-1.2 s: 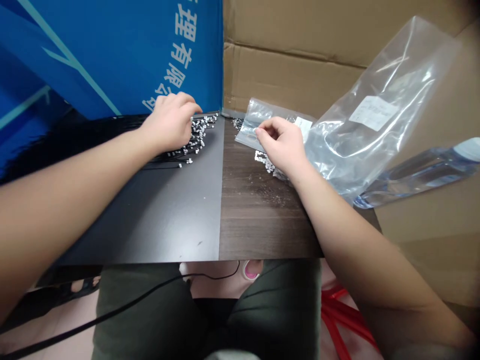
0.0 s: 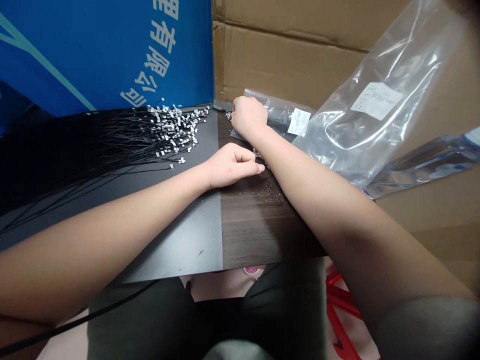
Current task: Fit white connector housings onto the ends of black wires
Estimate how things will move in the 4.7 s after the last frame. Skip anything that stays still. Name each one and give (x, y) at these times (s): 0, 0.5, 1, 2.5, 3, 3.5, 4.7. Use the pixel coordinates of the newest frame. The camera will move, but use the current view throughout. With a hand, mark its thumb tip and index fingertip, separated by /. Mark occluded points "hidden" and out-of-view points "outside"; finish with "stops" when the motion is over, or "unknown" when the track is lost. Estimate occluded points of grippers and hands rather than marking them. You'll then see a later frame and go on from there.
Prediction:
thin black wire: hidden hidden hidden (236, 102) (238, 98) (294, 25) (249, 225)
left hand: (263, 170)/(235, 169) (262, 160)/(238, 170) (264, 160)/(240, 170) (266, 159)/(243, 171) (267, 159)/(242, 171) (254, 147)/(246, 151) unknown
right hand: (236, 113)/(233, 115) (234, 99)/(232, 103) (237, 110)/(234, 114) (232, 93)/(233, 93) (239, 79)/(240, 89) outside (237, 130)/(242, 138)

